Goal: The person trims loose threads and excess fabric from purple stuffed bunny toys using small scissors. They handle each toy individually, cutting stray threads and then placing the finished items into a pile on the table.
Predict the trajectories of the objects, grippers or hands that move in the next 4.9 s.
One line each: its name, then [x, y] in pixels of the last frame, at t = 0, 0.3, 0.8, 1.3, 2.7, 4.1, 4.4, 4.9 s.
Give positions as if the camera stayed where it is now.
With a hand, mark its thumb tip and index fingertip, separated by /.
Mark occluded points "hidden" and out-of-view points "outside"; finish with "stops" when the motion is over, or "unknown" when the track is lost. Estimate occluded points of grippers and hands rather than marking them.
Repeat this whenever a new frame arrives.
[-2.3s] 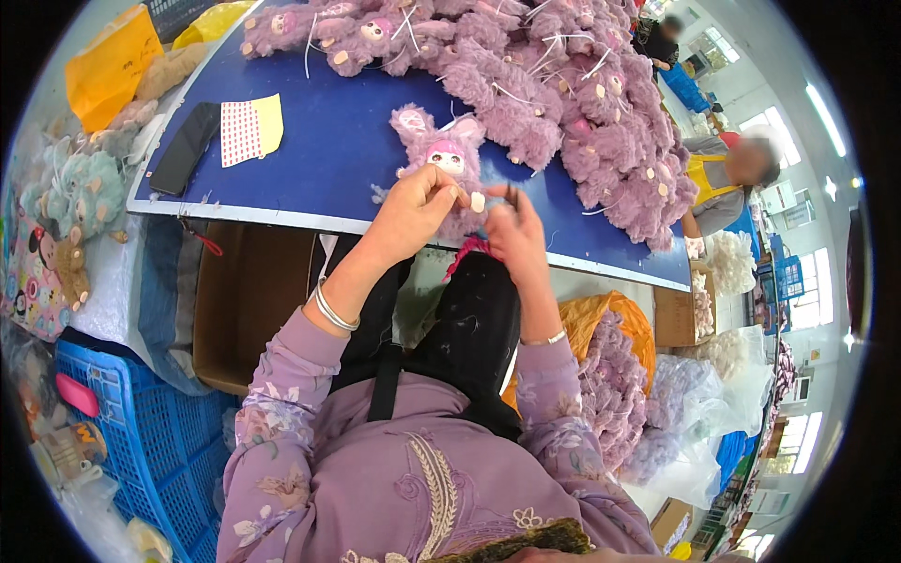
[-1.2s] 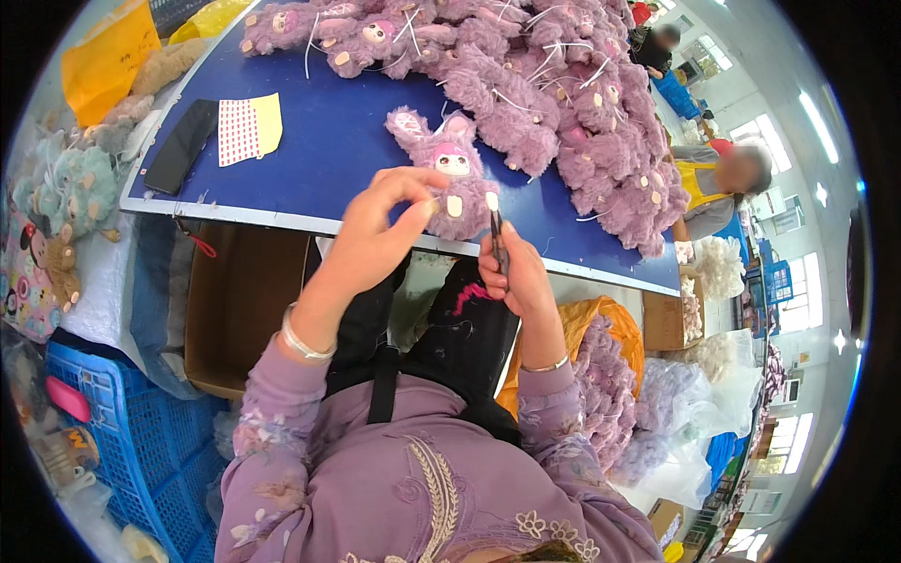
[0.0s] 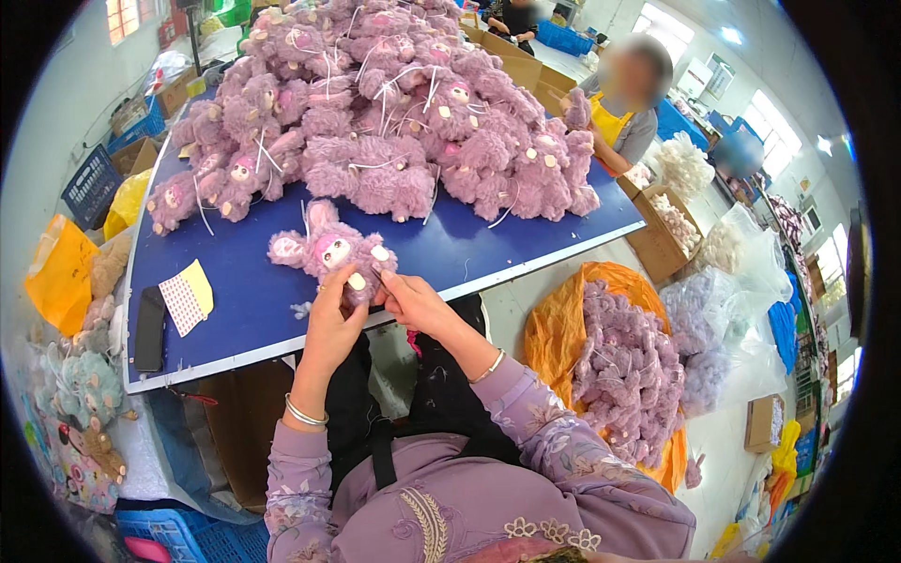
small dark scissors with pink cord: [386, 287] [383, 284] [390, 286] [400, 285] hidden hidden [436, 266] [430, 272]
left hand: [362, 304]/[355, 269] [334, 429]/[379, 386] outside [331, 294]/[319, 263] [388, 263]/[388, 256] stops
right hand: [386, 270]/[381, 303] [385, 270]/[381, 302] [389, 271]/[386, 302] [401, 263]/[393, 297] [422, 263]/[421, 286] [414, 273]/[421, 289] [419, 272]/[433, 281] [414, 278]/[429, 284]

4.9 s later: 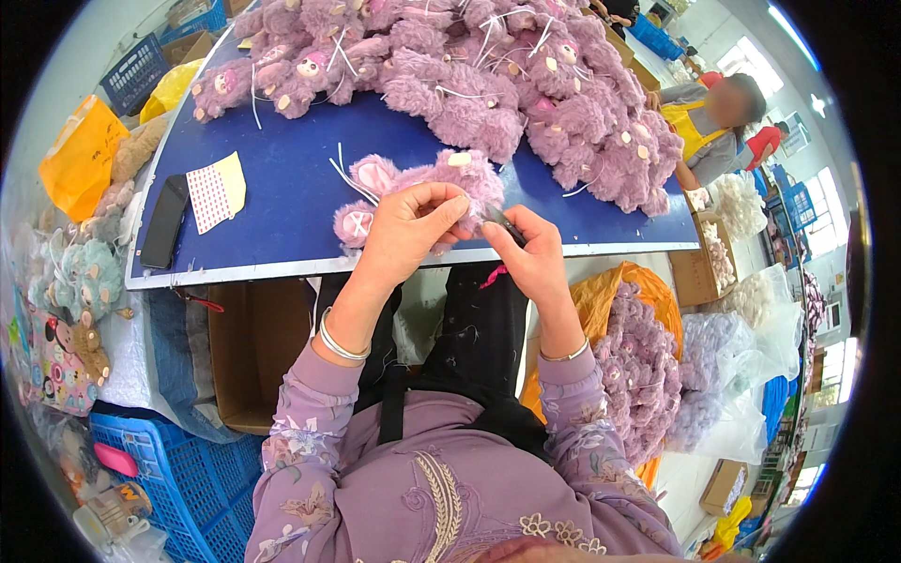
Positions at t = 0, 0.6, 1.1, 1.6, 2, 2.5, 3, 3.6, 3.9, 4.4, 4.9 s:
small dark scissors with pink cord: [504, 225] [505, 225] [505, 225] [491, 217] [505, 226] [522, 237] [548, 229] [476, 223] [471, 215] hidden hidden
purple plush bunny: [427, 186] [427, 188] [428, 186] [427, 189] [428, 197] [413, 193] [404, 190] [411, 186] [412, 184] [412, 189] [408, 192]
left hand: [462, 200]/[464, 201] [466, 202]/[467, 203] [465, 203]/[467, 204] [467, 204]/[469, 204] [481, 220]/[481, 219] [458, 215]/[460, 219] [449, 209]/[450, 212] stops
right hand: [486, 227]/[498, 237] [488, 227]/[498, 237] [488, 230]/[499, 237] [487, 226]/[490, 242] [493, 225]/[491, 243] [485, 235]/[499, 220] [524, 237]/[520, 242] [471, 231]/[484, 246] [471, 223]/[483, 243] [483, 220]/[485, 247] [515, 210]/[502, 238]

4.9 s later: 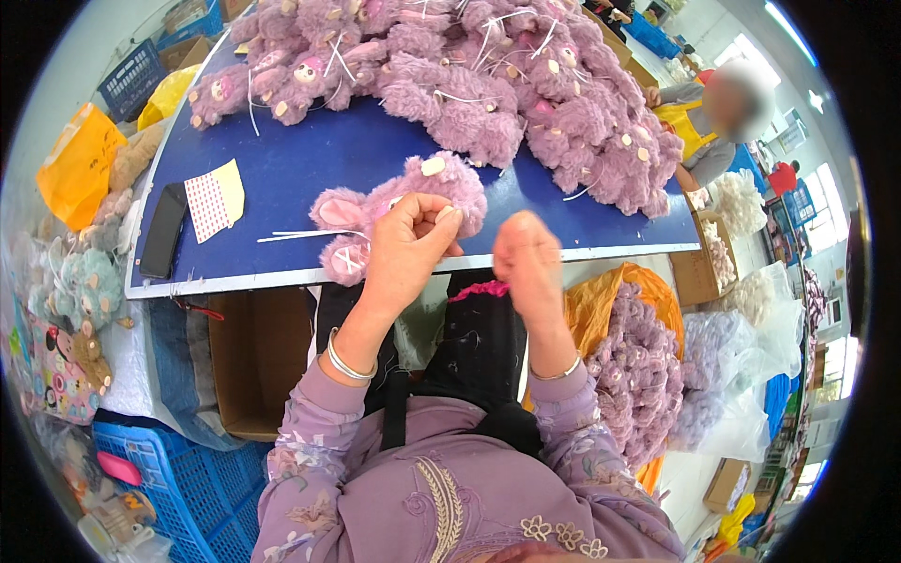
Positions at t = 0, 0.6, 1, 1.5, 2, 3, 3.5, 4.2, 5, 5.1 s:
small dark scissors with pink cord: hidden [467, 215] [505, 223] [564, 238] [533, 248] [482, 266] [453, 250] [447, 257] [465, 251] [459, 251]
purple plush bunny: [407, 198] [410, 221] [431, 241] [427, 240] [450, 248] [421, 248] [411, 237] [415, 234] [424, 230] [421, 228]
left hand: [454, 214]/[452, 214] [436, 296]/[437, 282] [406, 250]/[395, 225] [443, 263]/[432, 225] [412, 260]/[448, 226] [392, 275]/[403, 243] [391, 271]/[398, 238] [391, 266]/[398, 221] [392, 257]/[399, 218] [389, 256]/[395, 217]
right hand: [515, 216]/[503, 244] [441, 220]/[450, 207] [459, 259]/[454, 231] [527, 232]/[524, 255] [496, 289]/[505, 253] [468, 278]/[472, 257] [434, 257]/[435, 234] [444, 268]/[432, 240] [444, 257]/[459, 239] [441, 258]/[455, 237]

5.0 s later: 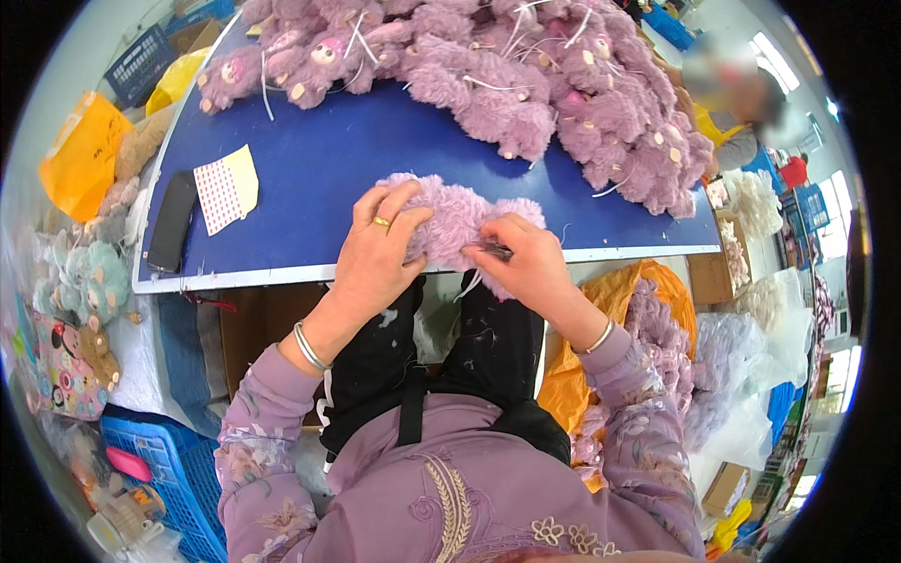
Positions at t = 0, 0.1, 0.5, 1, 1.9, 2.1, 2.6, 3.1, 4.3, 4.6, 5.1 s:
small dark scissors with pink cord: [493, 249] [486, 249] [474, 254] [485, 219] [560, 205] [577, 189] [552, 192] [527, 226] [506, 240] [526, 227] [535, 225]
purple plush bunny: [450, 225] [447, 224] [451, 221] [464, 207] [483, 189] [500, 198] [488, 239] [472, 232] [461, 237] [464, 249] [478, 254]
left hand: [416, 252]/[425, 213] [412, 252]/[421, 212] [403, 238]/[420, 205] [435, 239]/[437, 204] [470, 262]/[437, 238] [493, 291]/[464, 261] [515, 255]/[494, 216] [484, 243]/[485, 203] [474, 253]/[469, 207] [462, 264]/[467, 221] [474, 264]/[484, 225]
right hand: [471, 255]/[486, 236] [468, 255]/[482, 234] [464, 263]/[473, 244] [482, 241]/[491, 210] [532, 209]/[532, 182] [535, 180]/[528, 187] [511, 188]/[503, 180] [503, 214]/[516, 223] [483, 242]/[502, 246] [490, 233]/[506, 250] [503, 224]/[512, 248]

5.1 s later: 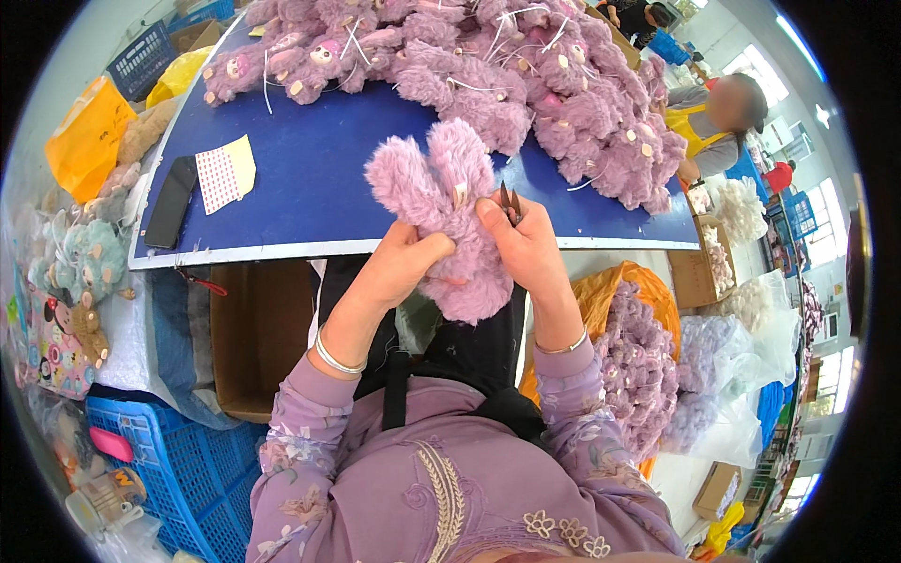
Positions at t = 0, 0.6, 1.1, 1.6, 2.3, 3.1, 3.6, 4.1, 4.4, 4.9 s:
small dark scissors with pink cord: [510, 205] [499, 216] [501, 212] [554, 185] [553, 173] [571, 196] [513, 255] [513, 212] [505, 222] hidden
purple plush bunny: [458, 232] [450, 229] [451, 227] [783, 299] hidden hidden hidden hidden hidden hidden
purple plush bunny: [472, 108] [472, 108] [472, 108] [472, 108] [499, 153] [495, 184] [463, 165] [473, 183] [470, 191] [471, 195]
left hand: [454, 240]/[464, 208] [459, 233]/[460, 199] [460, 226]/[458, 201] [644, 256]/[641, 215] [465, 200]/[451, 172] [462, 169]/[460, 149] [478, 193]/[443, 155] [480, 209]/[461, 173] [455, 192]/[455, 183] [463, 205]/[459, 189]
right hand: [481, 204]/[489, 228] [471, 213]/[479, 229] [474, 207]/[481, 229] [537, 180]/[527, 189] [525, 170]/[524, 175] [532, 197]/[533, 202] [471, 250]/[471, 250] [476, 231]/[499, 182] [476, 241]/[499, 185] [470, 242]/[490, 185]

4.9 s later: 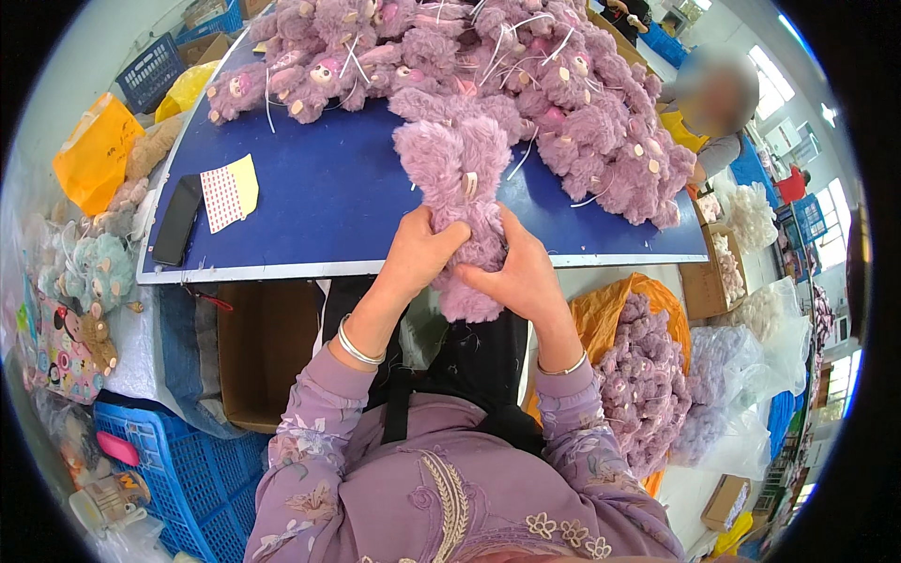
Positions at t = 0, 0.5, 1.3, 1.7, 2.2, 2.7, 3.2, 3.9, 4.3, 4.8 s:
small dark scissors with pink cord: hidden hidden [537, 233] [665, 240] [530, 226] hidden hidden [512, 240] [513, 237] [550, 226]
purple plush bunny: [465, 220] [435, 208] [476, 203] [605, 164] hidden hidden hidden hidden hidden hidden
purple plush bunny: [470, 111] [470, 111] [470, 111] [470, 111] [468, 113] [466, 192] [446, 172] [461, 192] [454, 201] [495, 162]
left hand: [462, 226]/[458, 209] [421, 185]/[443, 189] [483, 238]/[462, 191] [465, 231]/[460, 183] [431, 145]/[430, 119] [402, 199]/[428, 183] [458, 205]/[456, 178] [447, 236]/[452, 197] [447, 242]/[446, 203] [474, 202]/[458, 134]
right hand: [467, 264]/[488, 206] [459, 275]/[487, 218] [504, 238]/[503, 229] [639, 230]/[628, 222] [510, 221]/[502, 214] [523, 192]/[515, 174] [480, 217]/[488, 196] [490, 240]/[479, 226] [489, 241]/[481, 223] [524, 226]/[528, 218]

